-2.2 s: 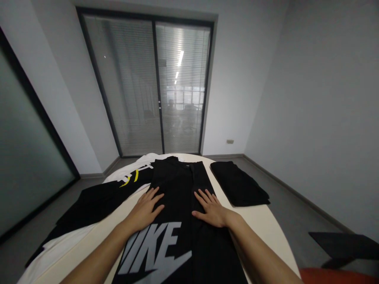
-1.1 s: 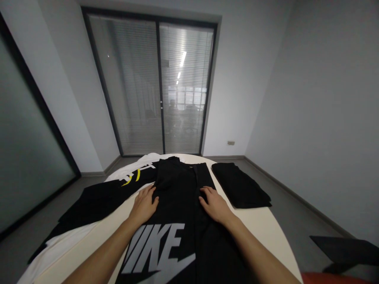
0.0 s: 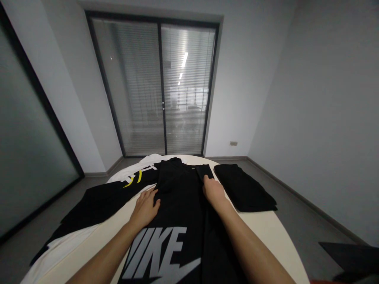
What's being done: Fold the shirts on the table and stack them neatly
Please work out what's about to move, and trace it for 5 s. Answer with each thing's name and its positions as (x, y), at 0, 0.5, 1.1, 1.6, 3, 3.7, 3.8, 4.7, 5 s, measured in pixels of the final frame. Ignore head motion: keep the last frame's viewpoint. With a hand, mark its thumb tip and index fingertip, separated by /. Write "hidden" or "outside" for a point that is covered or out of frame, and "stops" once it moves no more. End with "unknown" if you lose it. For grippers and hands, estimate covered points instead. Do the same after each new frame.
black Nike T-shirt: (184, 215) (184, 215) (184, 215) (185, 215) (192, 213) (191, 213) stops
right hand: (207, 185)/(206, 181) (202, 187)/(196, 182) (208, 187)/(203, 179) (212, 186)/(207, 179) (215, 180)/(215, 167) (202, 188)/(205, 188) (201, 187)/(203, 186) (197, 187)/(199, 190) (201, 188)/(197, 189)

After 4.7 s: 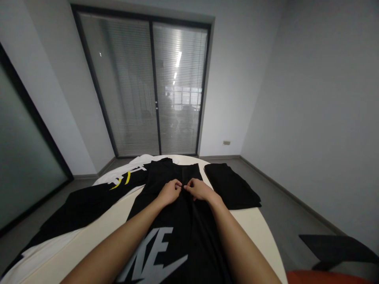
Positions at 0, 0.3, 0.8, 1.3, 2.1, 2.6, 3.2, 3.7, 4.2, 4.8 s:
left hand: (181, 189)/(183, 187) (189, 239)/(196, 225) outside outside/(203, 266) outside/(210, 271) outside/(212, 280) outside/(210, 268) (164, 208)/(168, 199) (150, 193)/(153, 187) (153, 197)/(158, 189)
right hand: (185, 187)/(188, 189) (189, 188)/(186, 189) (185, 194)/(185, 183) (180, 197)/(183, 184) (185, 188)/(189, 180) (187, 188)/(190, 182) (183, 191)/(186, 179) (181, 188)/(187, 181) (180, 189)/(181, 183) (152, 180)/(160, 179)

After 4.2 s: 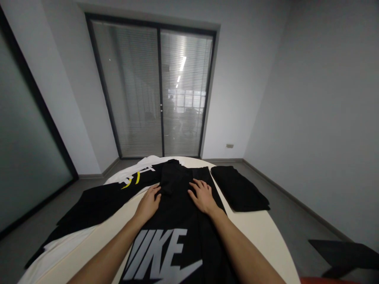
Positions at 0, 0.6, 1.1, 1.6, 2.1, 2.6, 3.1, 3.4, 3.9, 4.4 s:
black Nike T-shirt: (183, 217) (182, 216) (186, 216) (192, 216) (194, 216) (197, 218) (197, 216) (197, 217) (189, 216) (186, 217)
left hand: (160, 193)/(162, 188) (163, 197)/(167, 190) (165, 207)/(171, 199) (178, 229)/(189, 225) (184, 235)/(187, 238) (187, 259)/(201, 231) (182, 243)/(192, 246) (189, 262)/(199, 242) (183, 253)/(190, 225) (183, 259)/(188, 220)
right hand: (189, 190)/(189, 184) (162, 180)/(168, 179) (172, 180)/(171, 181) unknown

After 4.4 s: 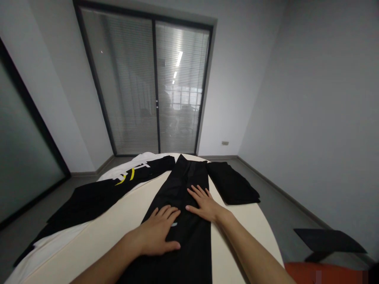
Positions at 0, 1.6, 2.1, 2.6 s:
left hand: (177, 249)/(182, 214) outside unknown
right hand: (187, 209)/(187, 190) (206, 190)/(208, 192) (208, 189)/(209, 191) (206, 188)/(205, 187)

